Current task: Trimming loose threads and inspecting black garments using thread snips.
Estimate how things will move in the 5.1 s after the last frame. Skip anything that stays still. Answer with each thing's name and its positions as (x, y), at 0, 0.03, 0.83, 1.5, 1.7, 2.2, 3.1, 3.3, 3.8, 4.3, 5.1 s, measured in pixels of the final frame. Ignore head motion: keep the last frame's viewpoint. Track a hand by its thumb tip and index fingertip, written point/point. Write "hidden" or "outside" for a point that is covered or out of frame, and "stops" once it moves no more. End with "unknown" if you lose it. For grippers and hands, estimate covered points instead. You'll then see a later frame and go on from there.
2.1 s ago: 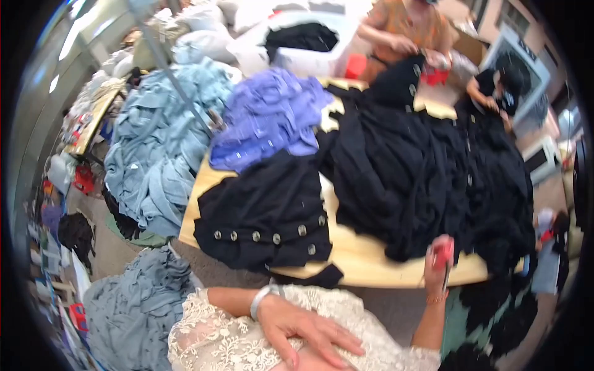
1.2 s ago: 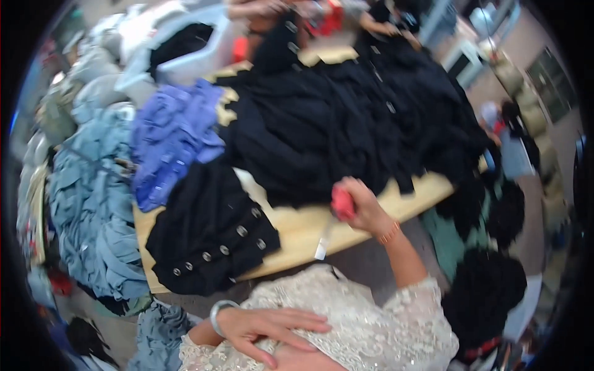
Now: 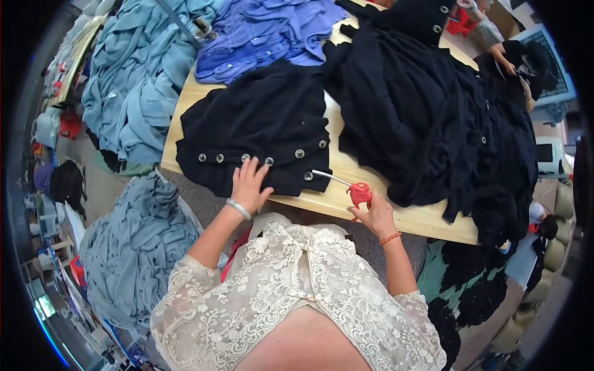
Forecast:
red air blow gun with metal nozzle: (358, 193) (357, 192) (424, 180) (453, 150) (445, 146) (451, 164) (359, 138) (274, 128) (281, 134) (383, 154) (373, 152)
black buttoned cardigan: (404, 116) (404, 116) (404, 116) (410, 123) (398, 114) (435, 115) (332, 83) (328, 98) (292, 101) (241, 118) (262, 119)
left hand: (270, 191)/(265, 165) (268, 187)/(263, 160) (356, 192)/(363, 173) (373, 176)/(375, 175) (371, 202)/(374, 188) (442, 135)/(443, 146) (158, 5)/(166, 0) (214, 74)/(202, 55) (244, 130)/(250, 121) (118, 142)/(126, 145) (310, 175)/(321, 156)
right hand: (350, 211)/(368, 199) (350, 208)/(365, 199) (410, 188)/(419, 189) (435, 154)/(446, 161) (434, 150)/(437, 157) (434, 172)/(444, 170) (353, 154)/(361, 137) (274, 148)/(283, 139) (271, 155)/(285, 138) (375, 181)/(371, 161) (372, 159)/(376, 145)

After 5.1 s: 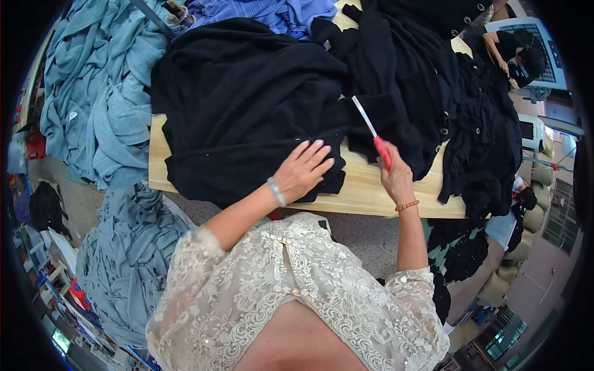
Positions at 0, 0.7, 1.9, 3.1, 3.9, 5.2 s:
red air blow gun with metal nozzle: (381, 150) (303, 181) (293, 175) (315, 114) (225, 50) (269, 195)
black buttoned cardigan: (251, 111) (251, 111) (251, 111) (251, 113) (265, 121) (265, 129)
left hand: (320, 178)/(332, 160) (325, 163)/(333, 143) (258, 161)/(247, 136) (160, 95)/(154, 90) (255, 197)/(260, 190) (211, 185)/(210, 179)
right hand: (381, 158)/(384, 143) (317, 191)/(320, 182) (302, 185)/(307, 180) (308, 127)/(318, 135) (223, 78)/(239, 61) (281, 203)/(281, 192)

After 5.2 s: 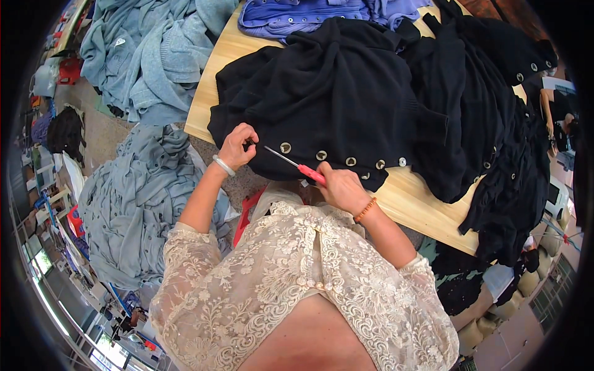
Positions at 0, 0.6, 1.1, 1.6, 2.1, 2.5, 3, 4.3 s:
red air blow gun with metal nozzle: (310, 173) (338, 186) (363, 196) (372, 206) (383, 209) (384, 206) (388, 204) (376, 202)
black buttoned cardigan: (320, 107) (318, 102) (325, 107) (335, 107) (333, 107) (333, 107) (333, 107) (328, 103)
left hand: (251, 146)/(252, 139) (287, 153)/(285, 147) (317, 156)/(321, 146) (345, 164)/(351, 153) (344, 163)/(330, 160) (341, 196)/(338, 197) (340, 174)/(329, 165) (337, 156)/(341, 147)
right hand: (319, 184)/(322, 173) (343, 197)/(348, 190) (366, 204)/(369, 195) (375, 216)/(378, 206) (385, 219)/(388, 210) (388, 216)/(389, 207) (392, 212)/(393, 205) (378, 212)/(382, 207)

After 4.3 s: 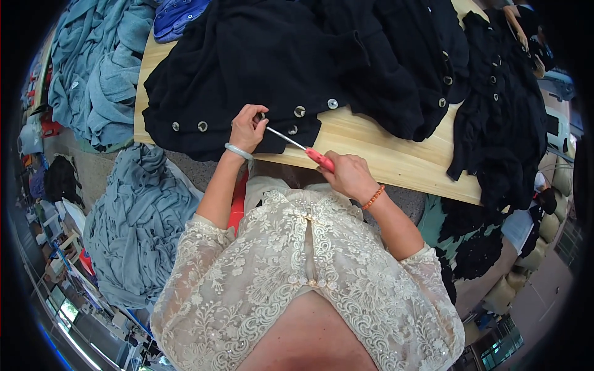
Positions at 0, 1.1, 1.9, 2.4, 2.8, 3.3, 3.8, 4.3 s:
red air blow gun with metal nozzle: (318, 159) (350, 174) (358, 156) (364, 155) (360, 151) (416, 178) (404, 122) (288, 26)
black buttoned cardigan: (241, 74) (246, 78) (246, 73) (244, 68) (239, 74) (255, 126) stops
black buttoned cardigan: hidden (400, 51) (400, 51) (400, 51) (400, 51) (408, 39) (311, 25) (264, 33)
left hand: (265, 122)/(266, 111) (296, 126)/(295, 130) (302, 118)/(301, 112) (327, 105)/(331, 93) (321, 113)/(324, 103) (409, 106)/(421, 93) (144, 83)/(153, 66) (200, 113)/(196, 105)
right hand: (323, 169)/(328, 163) (355, 185)/(355, 175) (358, 166)/(363, 164) (364, 164)/(370, 164) (358, 161)/(363, 162) (412, 175)/(412, 178) (396, 122)/(398, 130) (265, 45)/(290, 45)

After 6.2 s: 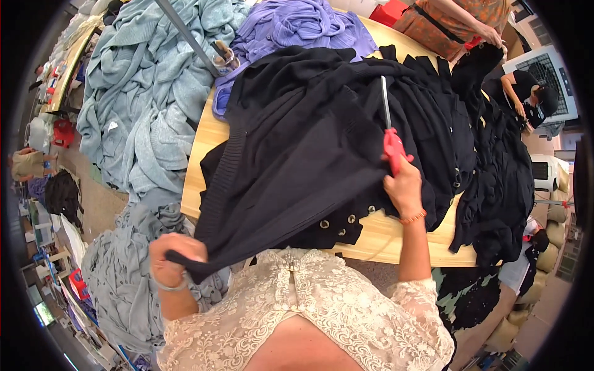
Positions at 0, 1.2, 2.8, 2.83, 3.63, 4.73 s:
red air blow gun with metal nozzle: (393, 148) (398, 220) (356, 218) (362, 218) (367, 226) (366, 94)
black buttoned cardigan: (297, 158) (311, 157) (311, 157) (311, 157) (311, 157) (296, 144)
left hand: (176, 266)/(194, 258) (357, 202)/(364, 182) (327, 206)/(329, 187) (334, 205)/(338, 186) (338, 209)/(346, 194) (288, 216)/(290, 216)
right hand: (392, 177)/(387, 158) (401, 226)/(404, 222) (357, 228)/(362, 220) (365, 229)/(370, 221) (370, 236)/(373, 227) (344, 111)/(359, 115)

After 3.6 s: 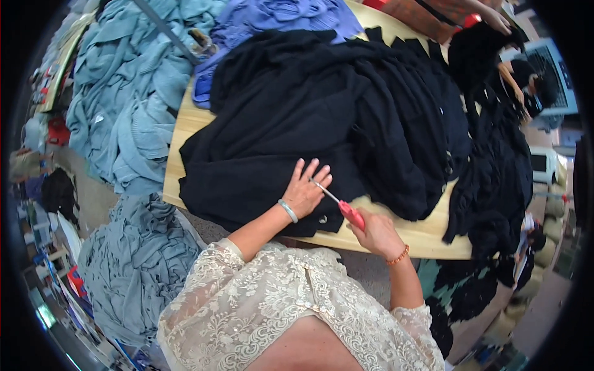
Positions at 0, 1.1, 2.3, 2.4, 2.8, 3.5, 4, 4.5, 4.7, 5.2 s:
red air blow gun with metal nozzle: (350, 213) (344, 71) (454, 146) (441, 133) (351, 174) (318, 210) (327, 212) (347, 214) (341, 216) (350, 227)
black buttoned cardigan: (278, 134) (268, 124) (289, 156) (296, 150) (282, 151) (272, 160) (280, 156) (293, 146) (292, 148) (287, 150)
left hand: (322, 195)/(329, 179) (261, 200)/(263, 199) (197, 190)/(202, 183) (215, 194)/(219, 184) (227, 194)/(225, 187) (263, 194)/(257, 181) (275, 191)/(269, 181) (293, 172)/(293, 164) (290, 174)/(289, 167) (284, 197)/(279, 191)
right hand: (353, 224)/(357, 215) (319, 89)/(337, 93) (428, 149)/(435, 164) (421, 139)/(430, 155) (351, 183)/(353, 168) (316, 219)/(318, 209) (324, 221)/(330, 212) (346, 226)/(353, 219) (340, 226)/(348, 219) (352, 235)/(354, 229)

